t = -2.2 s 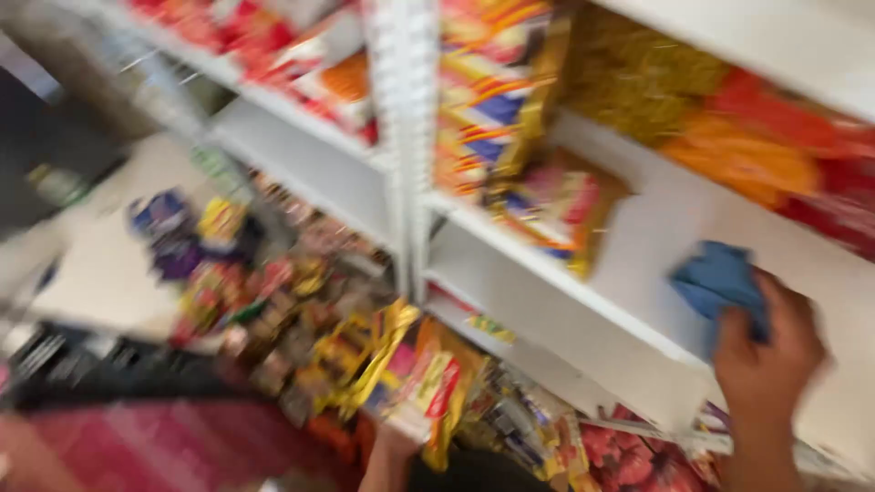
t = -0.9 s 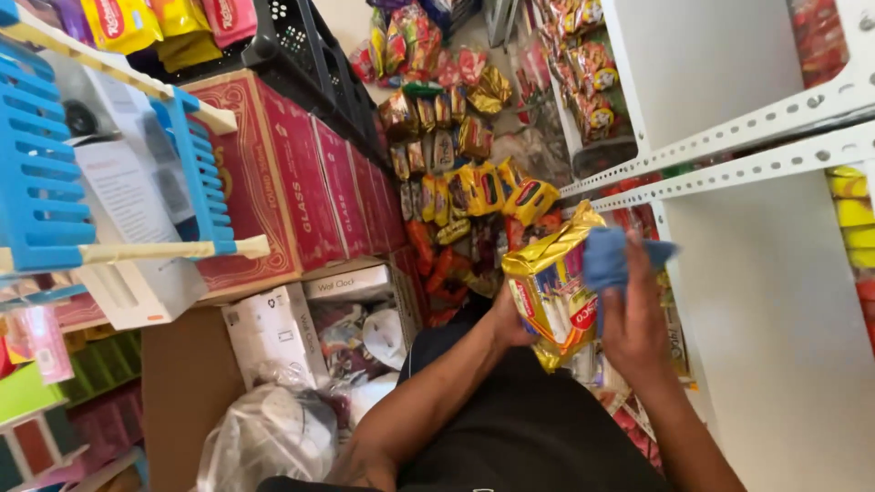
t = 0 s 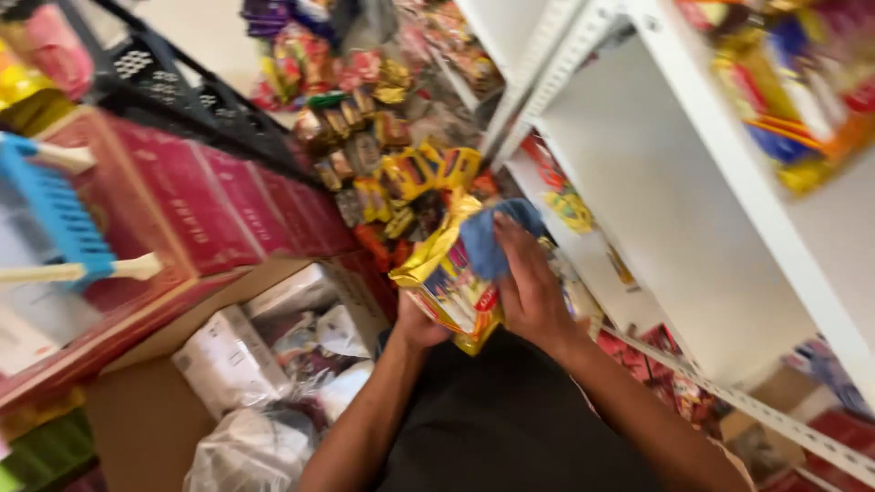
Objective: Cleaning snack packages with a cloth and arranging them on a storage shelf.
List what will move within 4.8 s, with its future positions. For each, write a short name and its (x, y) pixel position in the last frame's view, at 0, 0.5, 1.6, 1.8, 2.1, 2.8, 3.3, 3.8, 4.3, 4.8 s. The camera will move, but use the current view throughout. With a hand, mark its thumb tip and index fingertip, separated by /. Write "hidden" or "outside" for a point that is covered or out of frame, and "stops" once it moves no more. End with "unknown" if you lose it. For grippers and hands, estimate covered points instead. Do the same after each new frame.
gold Rebisco cracker pack: (451, 280) (493, 277) (481, 228) (468, 229) (463, 192) (457, 222) (449, 193) (468, 194) (453, 219) (462, 237)
blue cloth: (495, 235) (552, 250) (473, 240) (517, 195) (486, 216) (510, 185) (458, 201) (470, 212) (506, 217) (521, 230)
left hand: (417, 250)/(453, 249) (453, 249)/(503, 248) (457, 218)/(497, 225) (441, 193)/(495, 196) (428, 184)/(479, 186) (429, 188)/(475, 187) (427, 210)/(469, 201) (459, 214)/(484, 207) (415, 191)/(466, 187) (430, 202)/(472, 206)
right hand: (506, 284)/(489, 241) (560, 280)/(573, 238) (467, 275)/(456, 236) (506, 236)/(497, 198) (473, 262)/(472, 218) (508, 192)/(521, 163) (446, 255)/(429, 216) (455, 260)/(438, 230) (501, 221)/(518, 193) (515, 223)/(514, 214)

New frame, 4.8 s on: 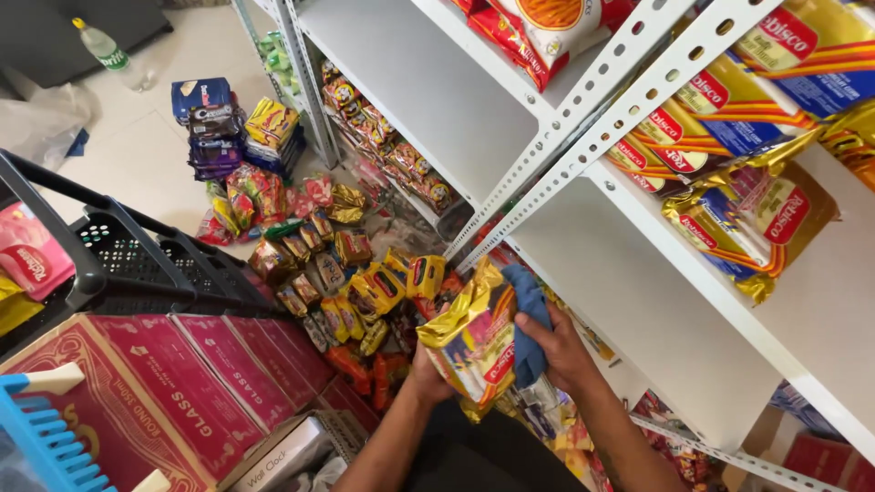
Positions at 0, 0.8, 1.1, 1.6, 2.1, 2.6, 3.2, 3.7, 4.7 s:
gold Rebisco cracker pack: (473, 339) (474, 342) (479, 336) (479, 339) (457, 312) (458, 305) (451, 365) (455, 330) (459, 413)
blue cloth: (528, 321) (500, 321) (514, 318) (515, 332) (507, 318) (479, 353) (482, 320) (496, 306) (490, 341)
left hand: (436, 309)/(479, 308) (492, 352)/(491, 318) (498, 357)/(490, 310) (490, 370)/(485, 294) (433, 309)/(455, 319) (420, 276)/(466, 257) (431, 286)/(477, 276) (431, 278)/(475, 263) (473, 353)/(486, 346)
right hand: (522, 316)/(516, 305) (490, 345)/(486, 305) (508, 330)/(508, 299) (505, 371)/(509, 312) (494, 347)/(513, 295) (490, 389)/(490, 334) (472, 356)/(463, 309) (493, 337)/(502, 295) (495, 391)/(477, 363)

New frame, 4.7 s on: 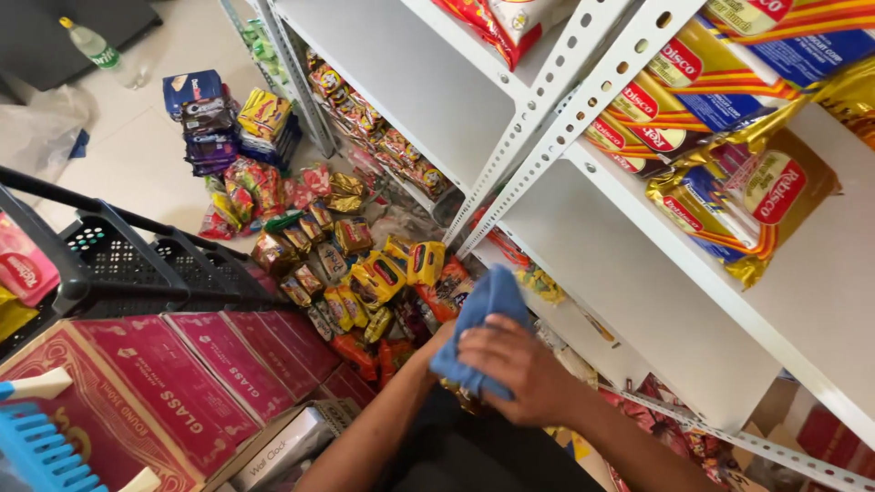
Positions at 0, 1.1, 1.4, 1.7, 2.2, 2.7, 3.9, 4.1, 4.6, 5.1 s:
gold Rebisco cracker pack: (465, 394) (451, 311) (476, 318) (447, 315) (484, 327) (508, 330) (483, 330) (500, 316) (509, 330) (497, 322)
blue cloth: (481, 325) (493, 317) (524, 269) (497, 311) (531, 338) (570, 313) (517, 288) (558, 287) (532, 283) (573, 307)
left hand: (477, 334)/(490, 326) (450, 268)/(489, 252) (448, 273)/(488, 254) (433, 265)/(475, 241) (438, 274)/(482, 235) (489, 368)/(488, 295) (488, 347)/(471, 284) (487, 352)/(471, 286) (504, 359)/(488, 316) (490, 356)/(475, 309)
right hand: (488, 374)/(467, 348) (478, 367)/(479, 321) (523, 294)/(532, 256) (482, 364)/(487, 317) (532, 338)/(510, 321) (556, 342)/(550, 314) (503, 349)/(505, 308) (572, 291)/(563, 287) (562, 293)/(536, 287) (582, 314)/(581, 304)

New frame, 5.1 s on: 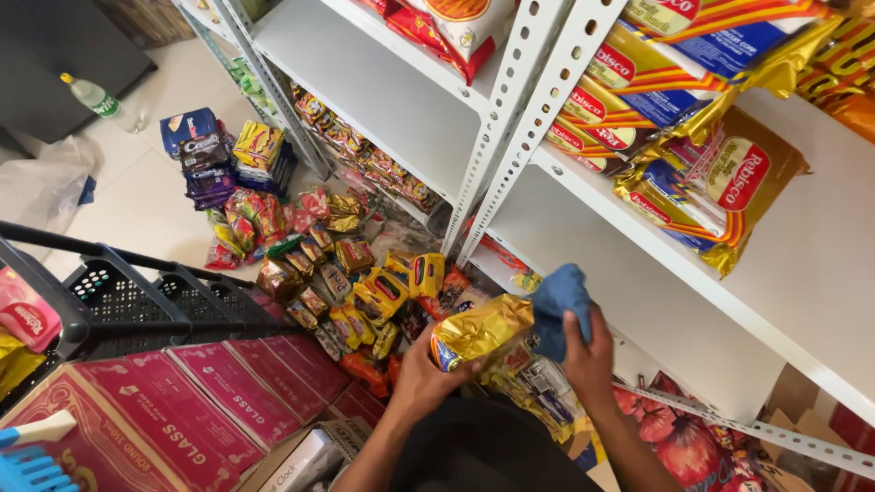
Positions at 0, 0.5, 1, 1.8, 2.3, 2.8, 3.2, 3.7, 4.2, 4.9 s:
gold Rebisco cracker pack: (483, 332) (466, 355) (484, 359) (457, 333) (443, 305) (451, 325) (461, 326) (467, 332) (473, 338) (607, 353)
blue cloth: (561, 307) (512, 329) (533, 336) (559, 337) (506, 303) (499, 305) (500, 348) (549, 377) (867, 351) outside
left hand: (478, 366)/(461, 321) (478, 374)/(467, 330) (483, 383)/(472, 339) (446, 349)/(446, 330) (418, 316)/(448, 302) (434, 323)/(467, 311) (437, 330)/(468, 325) unknown
right hand: (569, 313)/(568, 303) (510, 381)/(504, 348) (534, 362)/(526, 343) (580, 326)/(581, 309) (508, 339)/(514, 305) (511, 349)/(504, 311) (507, 350)/(510, 328) (588, 381)/(585, 348) outside (672, 394)/(686, 328)

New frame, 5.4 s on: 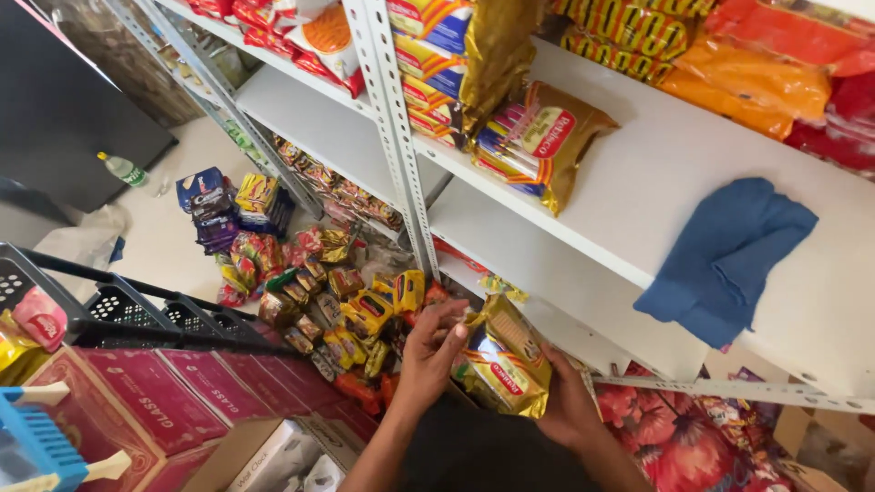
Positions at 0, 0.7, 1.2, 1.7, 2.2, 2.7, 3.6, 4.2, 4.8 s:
gold Rebisco cracker pack: (502, 358) (521, 376) (525, 376) (531, 379) (531, 394) (542, 401) (544, 388) (543, 385) (539, 381)
left hand: (461, 323)/(465, 307) (470, 343)/(475, 340) (475, 358)/(470, 356) (471, 364)/(477, 342) (488, 374)/(485, 367) (498, 369)/(499, 361) (512, 377)/(506, 360) (499, 361)/(500, 364) (497, 367)/(494, 363)
right hand: (548, 346)/(514, 337) (558, 354)/(519, 356) (560, 348)/(519, 352) (538, 431)/(559, 365) (545, 418)/(542, 376) (558, 382)/(535, 398) (539, 432)/(573, 375) (575, 371)/(544, 366) (574, 367)/(537, 362)

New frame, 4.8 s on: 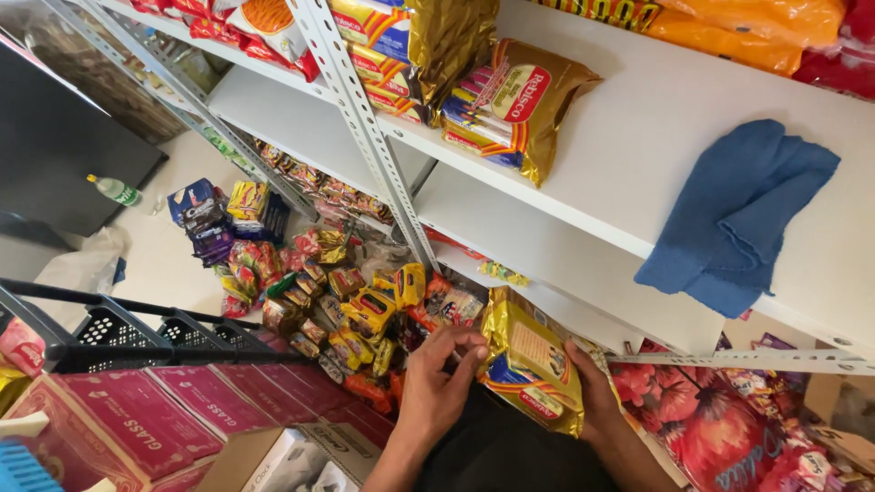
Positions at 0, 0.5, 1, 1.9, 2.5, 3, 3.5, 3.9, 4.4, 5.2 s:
gold Rebisco cracker pack: (530, 362) (527, 353) (510, 342) (476, 328) (473, 324) (470, 328) (517, 302) (582, 196) (648, 171) (611, 129)
left hand: (482, 351)/(479, 347) (484, 350)/(475, 337) (456, 338)/(462, 344) (428, 315)/(435, 286) (433, 322)/(431, 287) (431, 337)/(426, 290) (453, 298)/(431, 229) (500, 156)/(508, 156) (562, 163)/(553, 141) (528, 141)/(528, 124)
right hand: (570, 345)/(531, 343) (573, 340)/(540, 332) (557, 328)/(528, 317) (550, 349)/(547, 331) (521, 356)/(514, 349) (521, 370)/(524, 305) (550, 361)/(614, 234) (628, 252)/(664, 136) (680, 225)/(716, 141) (676, 173)/(695, 81)

